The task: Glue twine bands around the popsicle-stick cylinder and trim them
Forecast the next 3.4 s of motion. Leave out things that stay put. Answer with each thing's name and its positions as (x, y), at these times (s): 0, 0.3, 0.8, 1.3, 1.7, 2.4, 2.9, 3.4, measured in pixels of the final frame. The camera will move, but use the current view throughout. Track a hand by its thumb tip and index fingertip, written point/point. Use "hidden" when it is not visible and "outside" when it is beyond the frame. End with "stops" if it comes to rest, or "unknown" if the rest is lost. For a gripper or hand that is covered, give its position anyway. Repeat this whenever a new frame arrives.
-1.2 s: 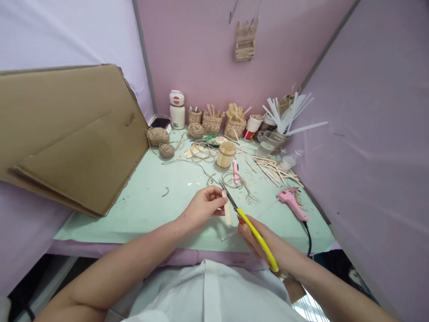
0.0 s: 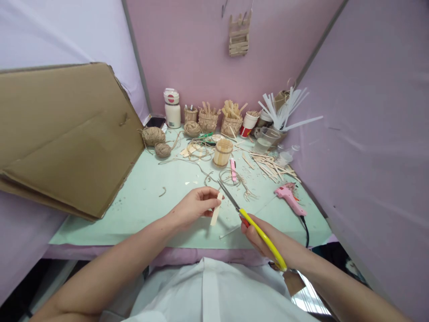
right hand: (242, 225)/(250, 236) (238, 231)/(247, 237) (238, 231)/(247, 237) (238, 231)/(247, 237) (241, 226)/(250, 241) (243, 236)/(249, 239) (241, 235)/(247, 237) (240, 237)/(247, 238)

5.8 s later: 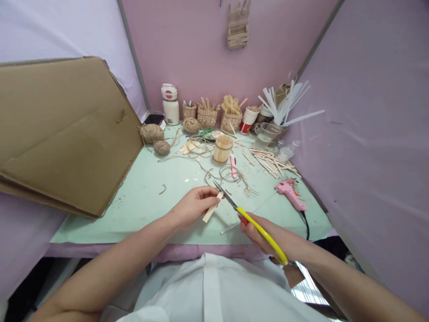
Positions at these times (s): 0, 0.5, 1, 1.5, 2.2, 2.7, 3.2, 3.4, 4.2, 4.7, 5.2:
yellow and red handled scissors: (245, 216) (246, 216) (246, 217) (246, 219) (247, 219) (248, 225) (248, 214) (245, 211) (234, 212) (230, 207) (228, 204)
flat wooden popsicle stick: (212, 207) (213, 208) (213, 209) (210, 210) (210, 210) (205, 213) (203, 203) (201, 197) (201, 193) (189, 190) (196, 188)
left hand: (223, 199)/(222, 200) (224, 199)/(223, 200) (223, 200)/(223, 201) (223, 203)/(223, 203) (223, 204)/(223, 204) (220, 209)/(222, 212) (214, 198)/(215, 198) (211, 191)/(212, 191) (206, 189)/(203, 190) (191, 185)/(189, 186) (200, 182)/(198, 185)
right hand: (241, 228)/(248, 234) (240, 231)/(248, 235) (244, 224)/(250, 235) (244, 235)/(251, 237) (247, 238)/(252, 239) (247, 244)/(255, 245) (244, 221)/(250, 233) (242, 216)/(243, 229) (225, 221)/(235, 227) (222, 218)/(234, 221) (221, 218)/(232, 219)

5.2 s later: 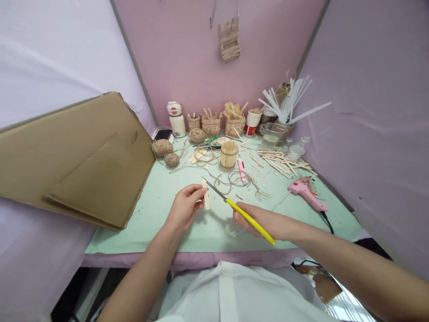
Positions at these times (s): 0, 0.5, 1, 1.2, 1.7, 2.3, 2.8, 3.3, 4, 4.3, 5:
yellow and red handled scissors: (237, 209) (230, 207) (229, 207) (229, 207) (229, 208) (232, 205) (245, 187) (259, 194) (254, 206) (256, 207) (252, 207)
flat wooden popsicle stick: (206, 196) (208, 201) (207, 202) (207, 202) (208, 203) (208, 204) (194, 196) (227, 183) (228, 191) stops
left hand: (209, 189)/(207, 192) (210, 191)/(209, 195) (209, 192)/(208, 195) (210, 192)/(208, 196) (211, 194)/(209, 197) (209, 196)/(207, 199) (195, 187)/(194, 190) (233, 176)/(231, 179) (236, 186)/(234, 189) stops

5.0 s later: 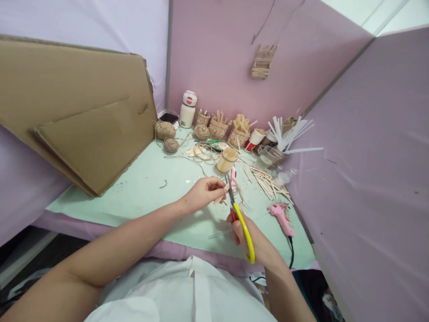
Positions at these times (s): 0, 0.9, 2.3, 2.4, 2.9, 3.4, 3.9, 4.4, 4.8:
yellow and red handled scissors: (239, 213) (242, 217) (248, 227) (248, 227) (249, 230) (249, 230) (251, 231) (250, 217) (248, 216)
flat wooden popsicle stick: (221, 194) (221, 197) (224, 202) (224, 202) (224, 202) (223, 204) (223, 204) (223, 196) (222, 190)
left hand: (232, 190)/(227, 193) (233, 193)/(228, 197) (235, 201)/(228, 207) (235, 202)/(228, 207) (232, 204)/(229, 209) (230, 206)/(229, 208) (231, 206)/(229, 209) (232, 195)/(229, 199) (230, 190)/(227, 193)
right hand: (232, 218)/(230, 226) (234, 224)/(238, 232) (243, 235)/(249, 242) (244, 236)/(250, 243) (246, 239)/(254, 245) (247, 240)/(256, 248) (247, 239)/(255, 246) (245, 223)/(243, 232) (242, 222)/(240, 229)

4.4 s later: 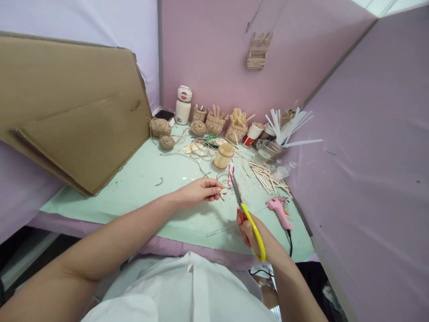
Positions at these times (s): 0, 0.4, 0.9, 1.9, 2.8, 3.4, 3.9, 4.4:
yellow and red handled scissors: (246, 212) (244, 211) (243, 207) (233, 208) (234, 210) (233, 210) (233, 211) (236, 215)
flat wooden popsicle stick: (219, 191) (217, 186) (217, 187) (214, 183) (218, 191) (219, 194) stops
left hand: (227, 191)/(225, 195) (225, 186)/(222, 189) (223, 184)/(227, 190) (222, 179)/(218, 184) (225, 185)/(219, 192) (225, 186)/(219, 193) (225, 187)/(219, 194) (224, 190)/(220, 196)
right hand: (240, 218)/(239, 227) (238, 217)/(237, 224) (236, 214)/(237, 218) (225, 212)/(230, 218) (226, 214)/(231, 223) (226, 215)/(230, 224) (225, 216)/(230, 226) (228, 221)/(232, 230)

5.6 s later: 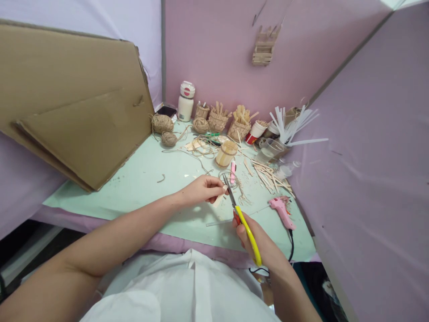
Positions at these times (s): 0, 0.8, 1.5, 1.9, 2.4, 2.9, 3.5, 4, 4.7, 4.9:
flat wooden popsicle stick: (220, 198) (220, 198) (219, 198) (219, 199) (218, 199) (218, 200) (206, 164) (199, 151) (215, 174) (217, 184)
left hand: (228, 190)/(227, 197) (229, 191)/(226, 198) (227, 194)/(228, 199) (229, 194)/(227, 200) (226, 195)/(227, 200) (229, 195)/(228, 201) (212, 158)/(208, 166) (204, 153)/(201, 155) (218, 175)/(215, 177) (222, 182)/(218, 186)
right hand: (234, 228)/(235, 230) (235, 221)/(238, 232) (238, 230)/(239, 234) (237, 230)/(239, 235) (238, 231)/(238, 235) (239, 226)/(243, 234) (240, 218)/(240, 229) (239, 217)/(238, 225) (233, 218)/(233, 224) (231, 217)/(232, 225)

